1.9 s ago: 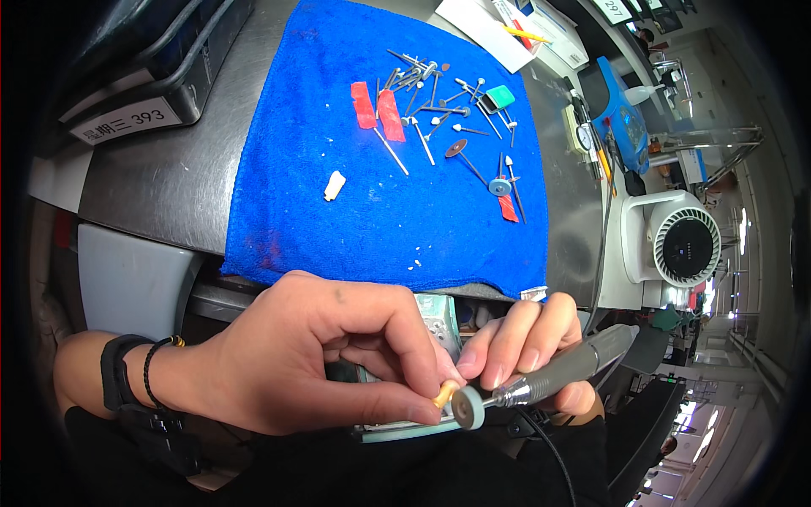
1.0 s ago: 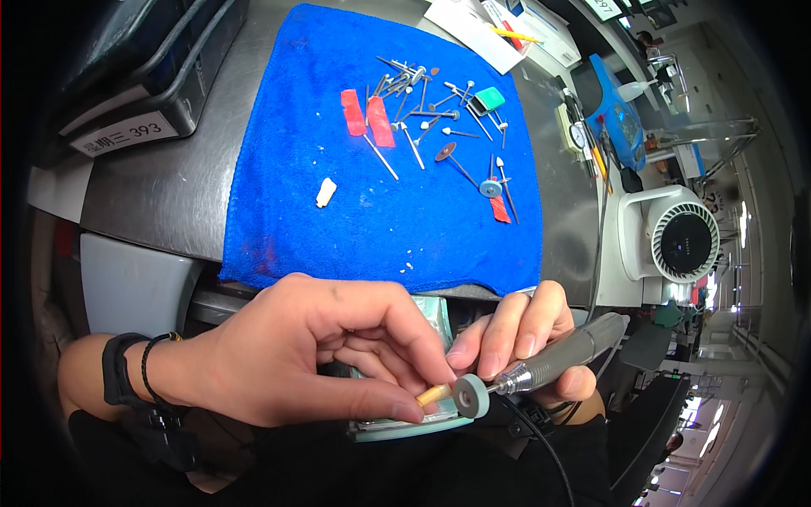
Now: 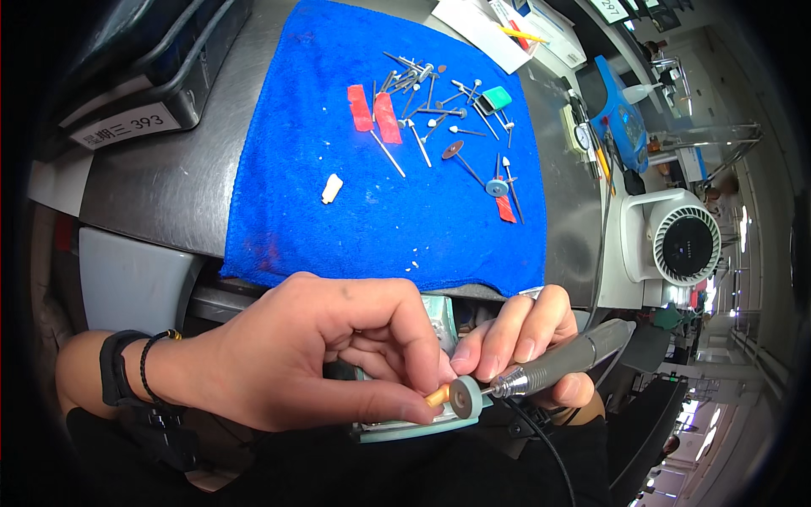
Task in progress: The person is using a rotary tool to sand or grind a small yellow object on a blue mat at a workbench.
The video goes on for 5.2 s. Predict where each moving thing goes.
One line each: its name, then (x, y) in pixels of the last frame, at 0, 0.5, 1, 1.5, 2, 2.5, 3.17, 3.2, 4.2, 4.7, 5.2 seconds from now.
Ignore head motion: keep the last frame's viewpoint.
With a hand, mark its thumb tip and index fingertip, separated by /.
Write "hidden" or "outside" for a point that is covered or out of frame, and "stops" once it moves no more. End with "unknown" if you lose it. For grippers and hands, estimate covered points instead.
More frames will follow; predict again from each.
left hand: (414, 421)/(417, 383) (413, 421)/(419, 381) (409, 420)/(439, 379) (412, 418)/(420, 377) (412, 419)/(421, 379) (404, 423)/(431, 388) (408, 421)/(417, 389) stops

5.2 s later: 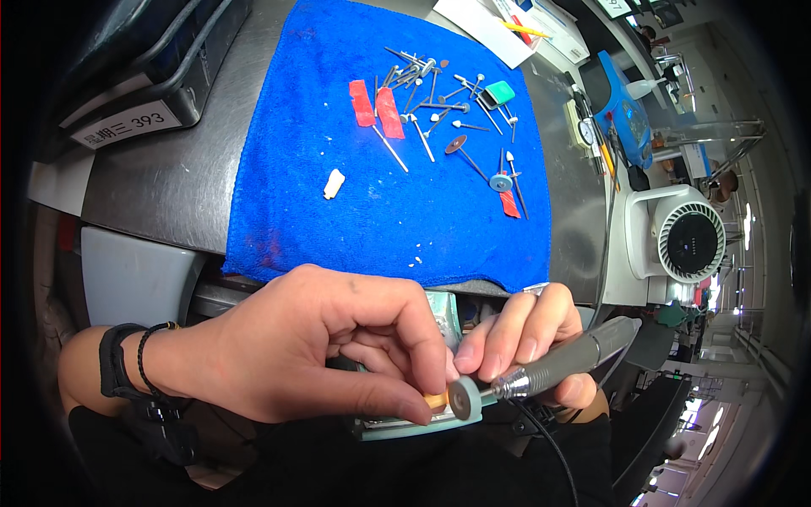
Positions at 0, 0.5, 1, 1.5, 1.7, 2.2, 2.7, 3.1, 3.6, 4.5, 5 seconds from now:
left hand: (411, 418)/(420, 384) (413, 418)/(420, 387) (413, 418)/(420, 387) (412, 413)/(441, 373) (410, 414)/(441, 375) (410, 414)/(421, 376) (411, 415)/(419, 381) (412, 417)/(421, 382) (416, 415)/(433, 371) (414, 417)/(420, 376) (421, 412)/(427, 378)
right hand: (578, 393)/(532, 351) (581, 395)/(535, 354) (582, 392)/(535, 352) (598, 377)/(555, 343) (594, 380)/(550, 345) (577, 393)/(533, 352) (579, 389)/(534, 348) (577, 391)/(532, 349) (596, 378)/(552, 344) (575, 390)/(536, 349) (575, 387)/(537, 346)

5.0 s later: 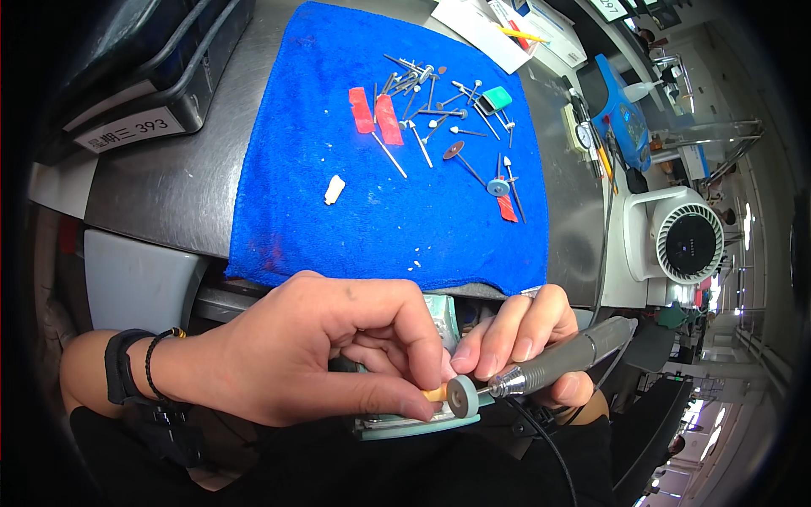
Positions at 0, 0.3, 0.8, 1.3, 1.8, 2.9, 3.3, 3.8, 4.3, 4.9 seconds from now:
left hand: (419, 413)/(424, 380) (414, 414)/(417, 382) (415, 416)/(419, 378) (411, 413)/(435, 364) (413, 411)/(420, 366) (415, 412)/(418, 375) (415, 413)/(419, 376) (409, 419)/(431, 380) unknown

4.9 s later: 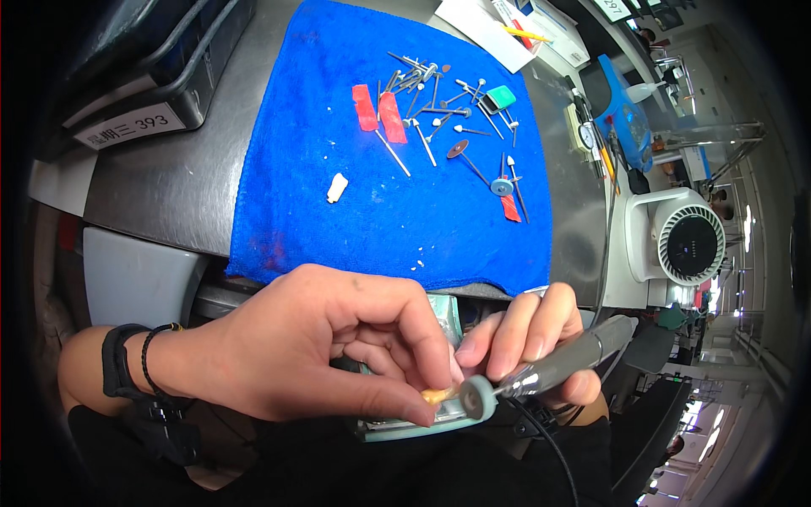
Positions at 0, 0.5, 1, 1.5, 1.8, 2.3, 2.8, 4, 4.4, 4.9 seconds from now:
grey rotary handpiece with grinding wheel: (566, 360) (563, 367) (564, 366) (561, 366) (569, 356) (575, 350) (565, 355) (589, 320) stops
small yellow tooth die with crown: (437, 395) (436, 394) (435, 396) (433, 397) (438, 393) (432, 387) (437, 393) (428, 369) (366, 175) (377, 207)
left hand: (417, 417)/(426, 383) (416, 419)/(423, 383) (417, 423)/(421, 384) (415, 422)/(419, 383) (417, 424)/(425, 382) (416, 411)/(442, 384) (415, 416)/(428, 374) (399, 377)/(418, 331) (342, 195)/(369, 151) (336, 215)/(371, 164)
right hand: (583, 392)/(540, 354) (575, 396)/(533, 354) (573, 401)/(533, 356) (567, 399)/(530, 355) (590, 380)/(550, 342) (598, 373)/(554, 336) (579, 381)/(538, 346) (609, 329)/(555, 289) (594, 322)/(552, 285) (583, 321)/(540, 285)

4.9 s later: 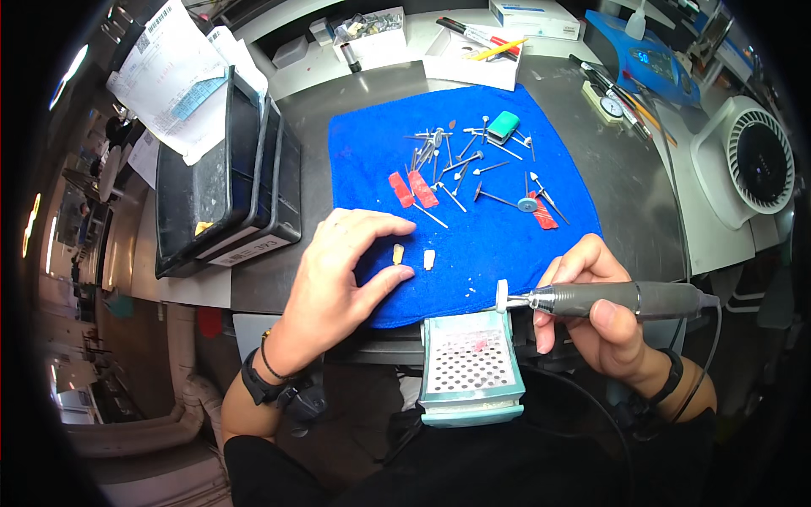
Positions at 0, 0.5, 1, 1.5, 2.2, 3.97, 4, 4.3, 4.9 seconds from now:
grey rotary handpiece with grinding wheel: (616, 300) (611, 303) (607, 303) (598, 316) (579, 341) (581, 340) (580, 338) (582, 337) (583, 345)
small yellow tooth die with crown: (398, 253) (397, 246) (463, 366) (473, 376) (473, 380) stops
left hand: (403, 272)/(409, 233) (394, 267)/(396, 238) (448, 374)/(453, 345) (453, 394)/(473, 354) (460, 394)/(462, 363) unknown
right hand: (598, 307)/(562, 283) (598, 312)/(559, 287) (599, 312)/(559, 283) (618, 328)/(563, 293) (604, 363)/(557, 336) (600, 364)/(555, 332) (600, 364)/(555, 332) (603, 362)/(556, 330) (603, 373)/(559, 337)

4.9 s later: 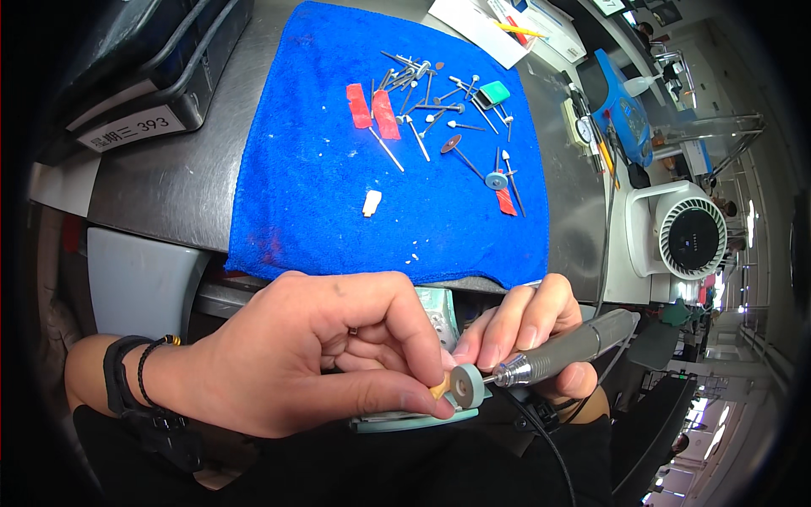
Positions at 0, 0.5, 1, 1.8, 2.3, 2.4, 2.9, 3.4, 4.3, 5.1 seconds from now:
grey rotary handpiece with grinding wheel: (564, 350) (568, 348) (560, 348) (562, 342) (561, 346) (563, 344) (561, 346) (568, 343) (581, 322) (567, 341)
small yellow tooth die with crown: (441, 385) (436, 388) (436, 388) (439, 384) (440, 387) (441, 387) (441, 391) (443, 389) (427, 373) (439, 381)
left hand: (415, 408)/(420, 367) (412, 406)/(424, 366) (415, 407)/(419, 363) (412, 404)/(410, 371) (421, 408)/(413, 376) (424, 409)/(416, 377) (427, 410)/(419, 377) (420, 411)/(411, 381) (403, 387)/(437, 347) (412, 390)/(421, 352)
right hand: (581, 380)/(538, 338) (586, 374)/(540, 336) (574, 381)/(528, 338) (581, 371)/(535, 333) (577, 373)/(532, 336) (579, 372)/(532, 335) (576, 373)/(529, 336) (590, 371)/(537, 333) (610, 343)/(548, 301) (596, 368)/(534, 326)

